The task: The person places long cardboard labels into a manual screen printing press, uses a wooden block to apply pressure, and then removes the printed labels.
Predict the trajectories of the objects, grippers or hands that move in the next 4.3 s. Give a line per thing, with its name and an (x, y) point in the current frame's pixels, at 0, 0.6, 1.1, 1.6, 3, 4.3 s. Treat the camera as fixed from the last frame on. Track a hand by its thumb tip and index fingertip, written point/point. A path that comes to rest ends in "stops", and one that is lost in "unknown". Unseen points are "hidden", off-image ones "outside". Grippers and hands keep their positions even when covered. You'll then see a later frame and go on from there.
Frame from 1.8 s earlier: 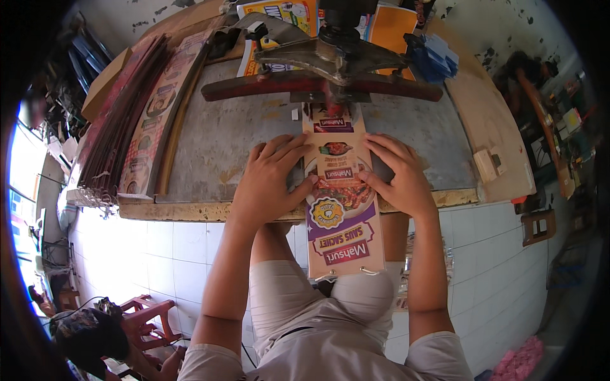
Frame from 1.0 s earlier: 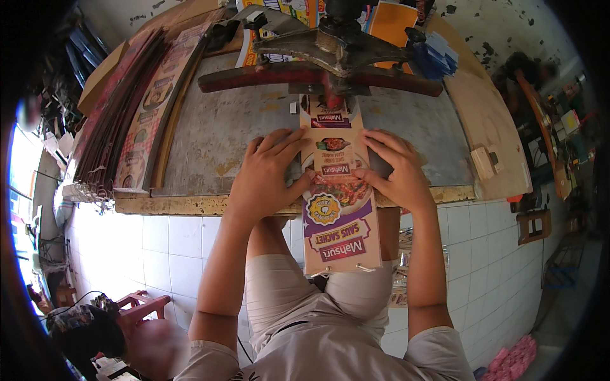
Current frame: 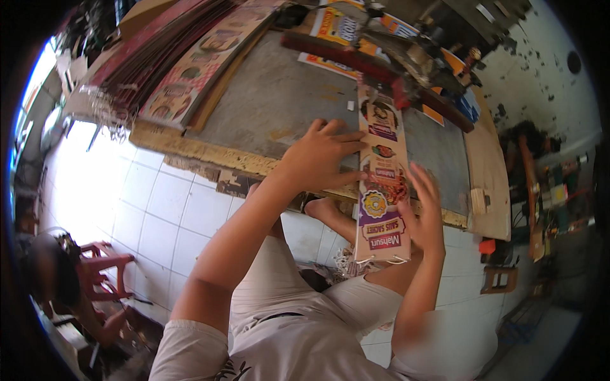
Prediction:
long Mahsuri cardboard label: (383, 173) (406, 168) (392, 157) (388, 157) (511, 230) (437, 229)
left hand: (362, 177)/(362, 145) (356, 136)/(349, 126) (352, 134)/(344, 130) (352, 134)/(344, 131) (381, 167)/(367, 120) (391, 256)/(364, 148)
right hand: (391, 205)/(404, 174) (420, 241)/(408, 209) (409, 237)/(393, 201) (407, 236)/(392, 200) (536, 345)/(548, 332) (512, 325)/(513, 310)

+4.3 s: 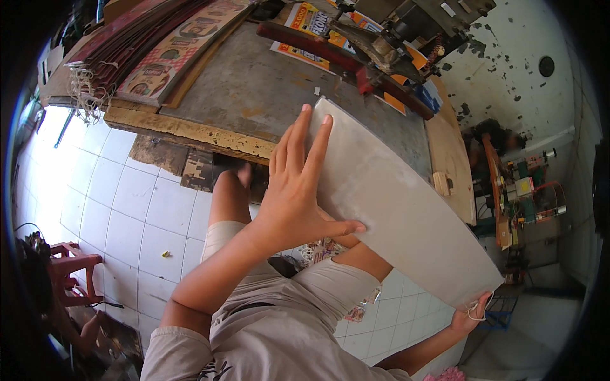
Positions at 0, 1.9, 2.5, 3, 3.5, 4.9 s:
long Mahsuri cardboard label: (400, 205) (339, 165) (339, 158) stops
left hand: (357, 224)/(328, 115) (313, 145)/(319, 118) (309, 146)/(315, 118) (312, 144)/(316, 115) stops
right hand: (488, 299)/(487, 284) (350, 164)/(360, 145) (353, 152)/(359, 135) (354, 148)/(359, 130) (352, 147)/(358, 129) (349, 147)/(358, 130)

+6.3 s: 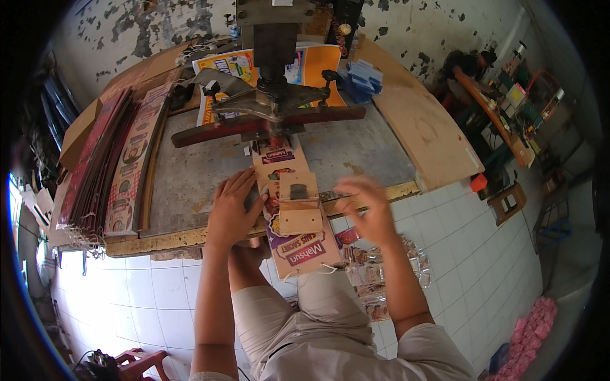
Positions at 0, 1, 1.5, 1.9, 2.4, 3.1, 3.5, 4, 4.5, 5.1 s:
clear plastic strip: hidden hidden (388, 163) (393, 150) (323, 187) (302, 190) (300, 190) stops
left hand: (260, 199)/(254, 175) (261, 198)/(255, 174) (261, 199)/(255, 175) (255, 192)/(246, 168) (295, 202)/(283, 171) (273, 189)/(257, 161) (275, 213)/(276, 187) (278, 209)/(276, 196) stops
right hand: (339, 205)/(341, 188) (362, 173)/(370, 164) (386, 151)/(384, 151) (412, 141)/(403, 132) (362, 170)/(351, 150) (328, 190)/(332, 167) (329, 206)/(329, 182) (321, 207)/(316, 191) stops

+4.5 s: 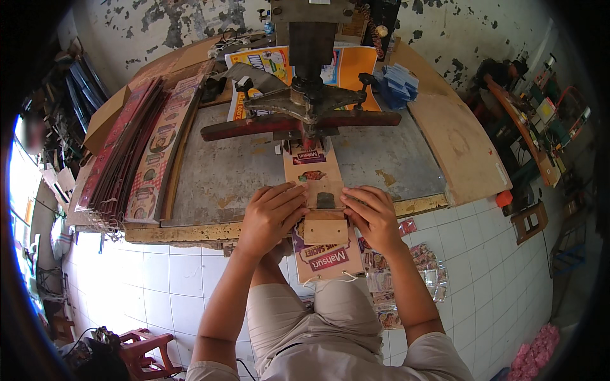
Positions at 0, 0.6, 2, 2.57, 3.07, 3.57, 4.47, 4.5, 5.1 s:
long Mahsuri cardboard label: (315, 190) (315, 190) (320, 220) (319, 210) stops
wooden block with metal plate: (325, 215) (324, 215) (316, 190) (307, 160) (305, 160) (309, 161) (312, 171) (312, 175) (459, 168)
left hand: (304, 210)/(304, 196) (303, 210)/(303, 196) (296, 212)/(293, 189) (296, 213)/(294, 191) (296, 215)/(293, 193) (292, 215)/(291, 193) (289, 214)/(292, 194) (287, 219)/(291, 200) (270, 240)/(257, 224)
right hand: (347, 214)/(343, 198) (347, 213)/(342, 197) (330, 214)/(324, 194) (316, 181)/(311, 162) (318, 180)/(315, 164) (314, 183)/(335, 157) (321, 186)/(333, 167) (323, 195)/(332, 174) (455, 177)/(465, 172)

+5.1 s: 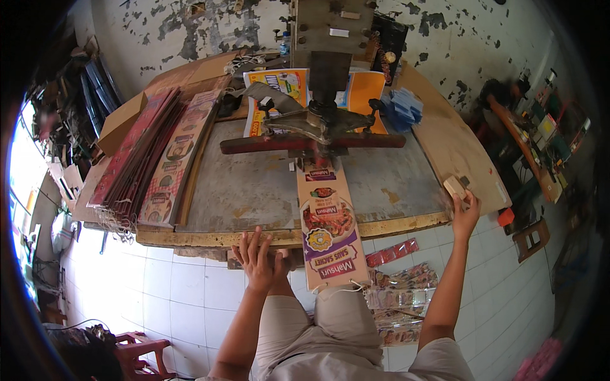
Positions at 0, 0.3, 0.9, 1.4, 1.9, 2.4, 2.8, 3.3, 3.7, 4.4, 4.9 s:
long Mahsuri cardboard label: (329, 219) (329, 219) (329, 219) (329, 219) (325, 221) (322, 206) (318, 201) (327, 191) (322, 185) (312, 182) (319, 188)
left hand: (277, 252)/(266, 236) (278, 252)/(264, 240) (279, 253)/(267, 243) (280, 253)/(270, 241) (274, 254)/(267, 237) (283, 168)/(280, 156) (293, 125)/(287, 120) (297, 104)/(302, 103) (300, 102)/(304, 95) (275, 144)/(270, 131) (299, 221)/(294, 190)
right hand: (454, 195)/(464, 190) (421, 209)/(432, 195) (393, 231)/(390, 214) (393, 230)/(391, 215) (334, 293)/(345, 261) (337, 286)/(344, 256) (337, 281)/(338, 249) (342, 270)/(347, 242) (337, 254)/(341, 227) (330, 234)/(329, 206) (327, 236)/(330, 209)

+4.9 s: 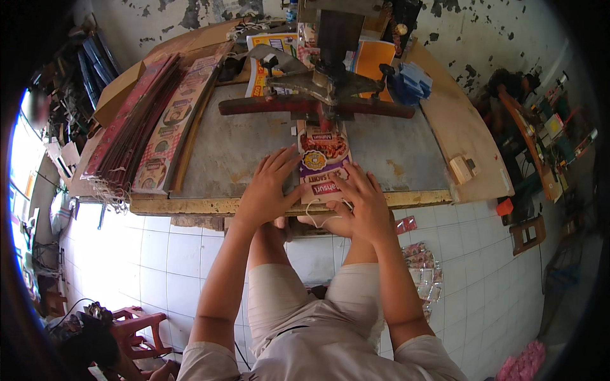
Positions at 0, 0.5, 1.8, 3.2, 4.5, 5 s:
right hand: (329, 205)/(335, 176) (327, 210)/(335, 179) (374, 192)/(383, 167) (402, 170)/(410, 162) (405, 179)/(409, 177) (394, 167)/(402, 166)

